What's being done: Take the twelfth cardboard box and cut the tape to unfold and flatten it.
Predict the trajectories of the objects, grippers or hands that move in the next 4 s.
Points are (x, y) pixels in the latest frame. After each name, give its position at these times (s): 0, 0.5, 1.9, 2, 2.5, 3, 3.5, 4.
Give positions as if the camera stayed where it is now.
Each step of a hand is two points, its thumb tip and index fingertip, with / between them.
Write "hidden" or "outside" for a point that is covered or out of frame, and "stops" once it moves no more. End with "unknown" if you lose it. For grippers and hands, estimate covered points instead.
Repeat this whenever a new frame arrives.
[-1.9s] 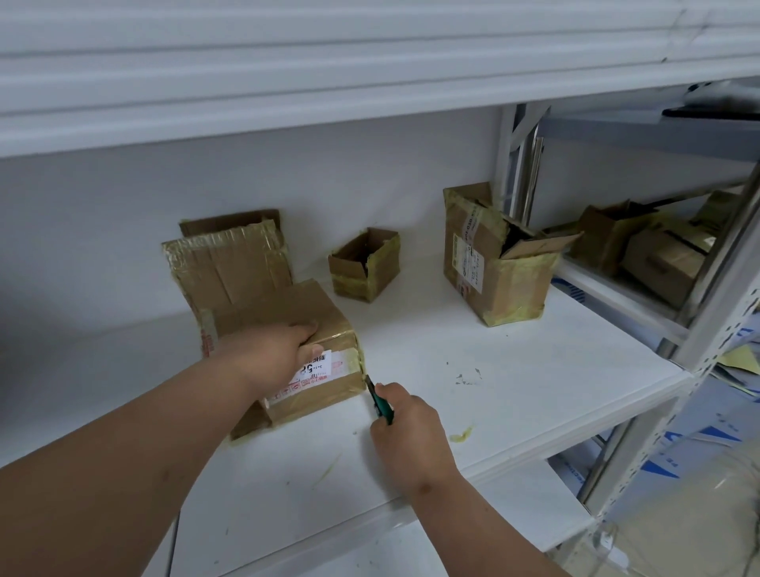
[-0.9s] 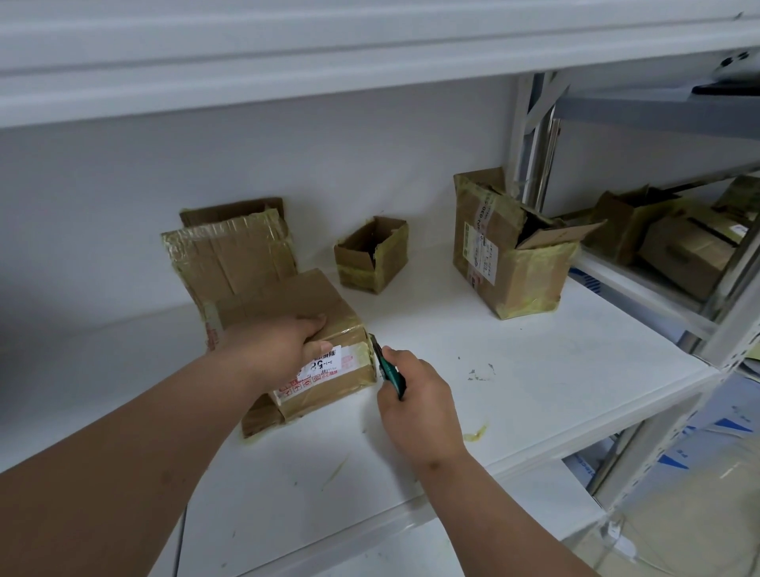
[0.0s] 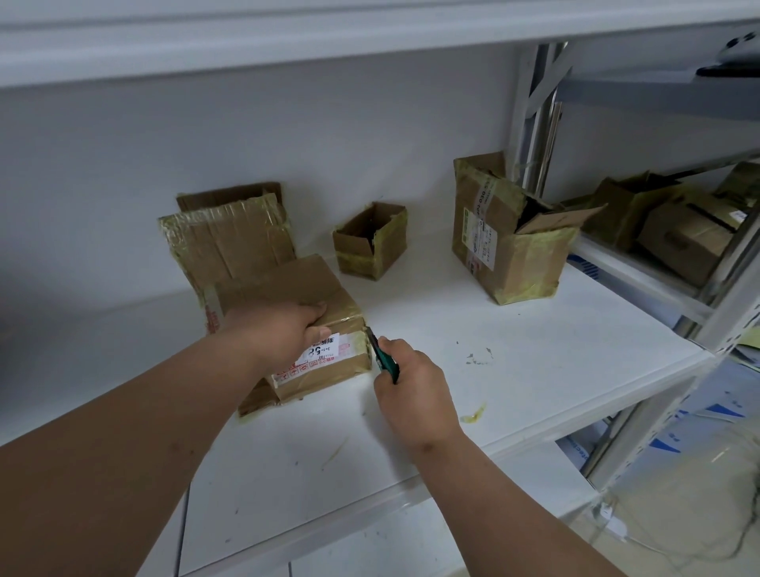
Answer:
brown cardboard box with red-printed label: (293, 330) (292, 329) (243, 343) (241, 344) (245, 341) (246, 337) (245, 337) (255, 337)
green utility knife: (391, 368) (389, 384) (426, 394) stops
left hand: (331, 322)/(326, 299) (327, 320)/(323, 296) (201, 372)/(218, 343) (206, 385)/(218, 336) (213, 393)/(224, 332) (228, 388)/(223, 335) (188, 325)/(160, 322) (224, 356)/(191, 312)
right hand: (388, 369)/(377, 332) (401, 397)/(379, 375) (318, 365)/(309, 359) (308, 360)/(314, 345) (311, 324)/(325, 348) (318, 314)/(328, 344) (274, 346)/(310, 316) (301, 362)/(327, 320)

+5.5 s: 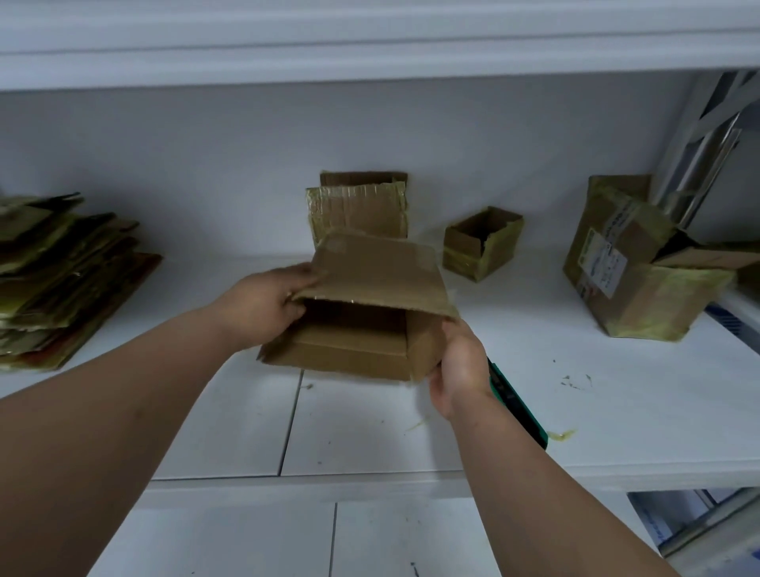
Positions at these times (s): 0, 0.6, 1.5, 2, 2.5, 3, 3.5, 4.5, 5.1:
brown cardboard box with red-printed label: (368, 305) (355, 334) (328, 315) (320, 316) (321, 312) (326, 309) (321, 314) (337, 332) (334, 344)
left hand: (301, 304)/(319, 265) (359, 365)/(359, 312) (292, 347)/(333, 309) (270, 311)/(283, 299) (291, 303)/(290, 297) (313, 342)/(302, 323) (261, 336)/(282, 302) (317, 370)/(323, 355) (318, 366)/(318, 356)
right hand: (437, 324)/(427, 308) (412, 358)/(402, 327) (415, 369)/(400, 348) (377, 362)/(372, 317) (346, 366)/(344, 364) (368, 372)/(345, 346) (344, 339)/(398, 309) (407, 359)/(415, 351) (353, 360)/(366, 341)

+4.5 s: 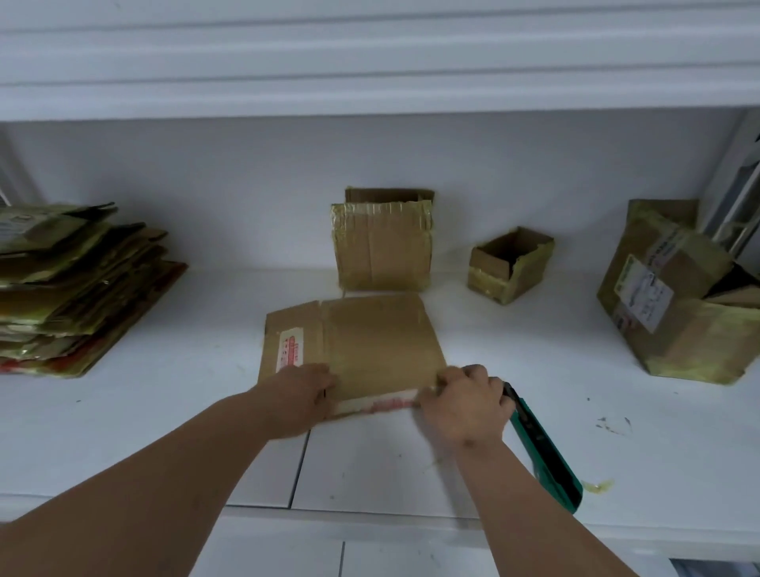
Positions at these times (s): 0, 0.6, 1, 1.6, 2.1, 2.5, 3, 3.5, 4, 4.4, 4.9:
brown cardboard box with red-printed label: (356, 355) (353, 367) (349, 388) (350, 395) (344, 397) (344, 395) (349, 417) (367, 412) (185, 386) outside outside
left hand: (334, 395)/(341, 378) (336, 389)/(335, 377) (335, 384)/(332, 367) (343, 370)/(328, 337) (341, 382)/(328, 361) (338, 404)/(322, 369) (313, 428)/(317, 391) (291, 432)/(270, 383) (107, 455)/(81, 397) outside outside
right hand: (428, 388)/(436, 379) (371, 387)/(386, 365) (364, 395)/(383, 364) (357, 369)/(383, 333) (349, 394)/(376, 357) (346, 422)/(374, 375) (425, 403)/(449, 374) (437, 405)/(433, 388) (258, 424)/(266, 397) (80, 409)/(81, 397) (13, 270)/(13, 248)

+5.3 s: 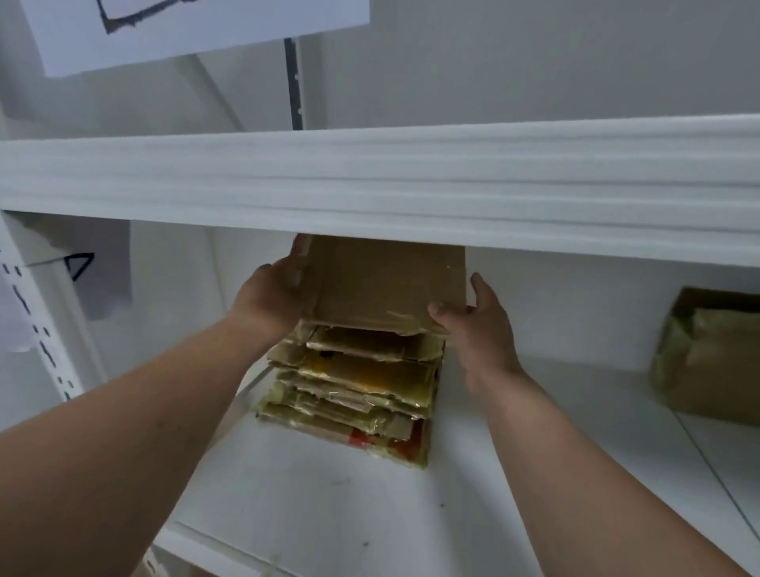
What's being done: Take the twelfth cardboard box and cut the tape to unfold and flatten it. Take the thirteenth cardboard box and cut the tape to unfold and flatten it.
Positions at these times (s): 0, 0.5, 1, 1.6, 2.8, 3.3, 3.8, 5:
brown cardboard box with red-printed label: (378, 281) (365, 319) (363, 333) (368, 310) hidden hidden hidden hidden
left hand: (304, 272)/(308, 265) (328, 334)/(329, 299) (354, 353)/(344, 340) (359, 309)/(363, 300) outside outside outside outside
right hand: (429, 305)/(467, 272) (390, 360)/(405, 305) (358, 366)/(392, 342) (428, 340)/(424, 332) outside outside outside outside

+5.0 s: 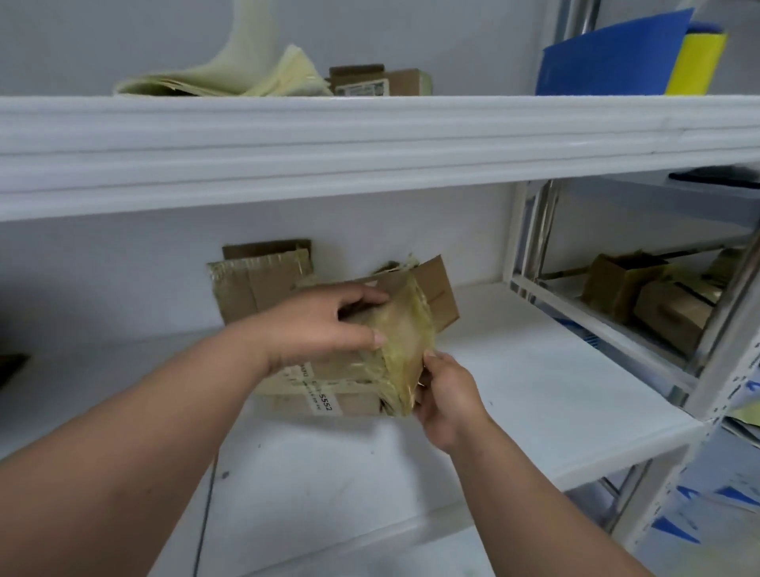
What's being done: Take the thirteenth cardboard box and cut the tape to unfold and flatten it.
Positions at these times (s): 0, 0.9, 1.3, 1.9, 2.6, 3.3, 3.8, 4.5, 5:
yellow-taped cardboard box with white shipping label: (350, 345) (318, 386) (321, 382) (312, 377) (312, 376) (308, 376) (308, 374) (313, 378) (316, 376)
green utility knife: hidden (446, 390) (424, 408) (411, 392) (400, 383) (399, 401) (401, 416) (422, 406) (402, 443)
left hand: (390, 340)/(393, 293) (367, 390)/(360, 357) (390, 383)/(360, 349) (380, 344)/(364, 331) (373, 340)/(361, 329) (368, 339)/(359, 332) (374, 338)/(359, 330) (385, 338)/(362, 338) (360, 370)/(339, 343)
right hand: (425, 356)/(409, 353) (450, 402)/(455, 387) (455, 413)/(447, 404) (420, 378)/(417, 382) (407, 365)/(407, 372) (414, 383)/(414, 393) (418, 399)/(425, 408) (442, 400)/(444, 408) (417, 407)/(413, 395)

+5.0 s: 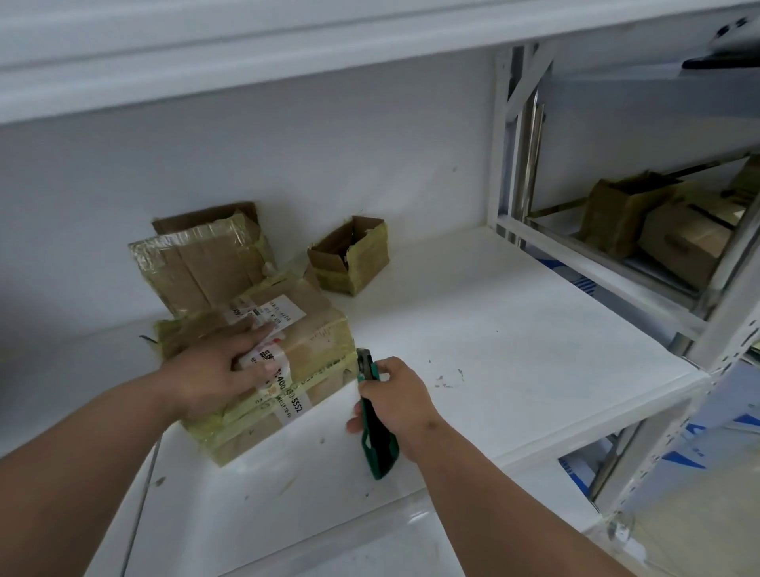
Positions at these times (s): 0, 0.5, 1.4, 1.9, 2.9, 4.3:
yellow-taped cardboard box with white shipping label: (259, 360) (254, 364) (253, 365) (256, 365) (243, 366) (222, 367)
green utility knife: (374, 416) (357, 419) (324, 421) (302, 433) (292, 448) (283, 507)
left hand: (289, 357)/(277, 323) (276, 356)/(274, 321) (277, 356)/(276, 321) (276, 355)/(277, 319) (239, 377)/(243, 337) (222, 412)/(232, 349)
right hand: (369, 388)/(365, 374) (360, 388)/(353, 371) (335, 394)/(325, 380) (308, 402)/(307, 385) (296, 414)/(287, 396) (262, 478)/(249, 459)

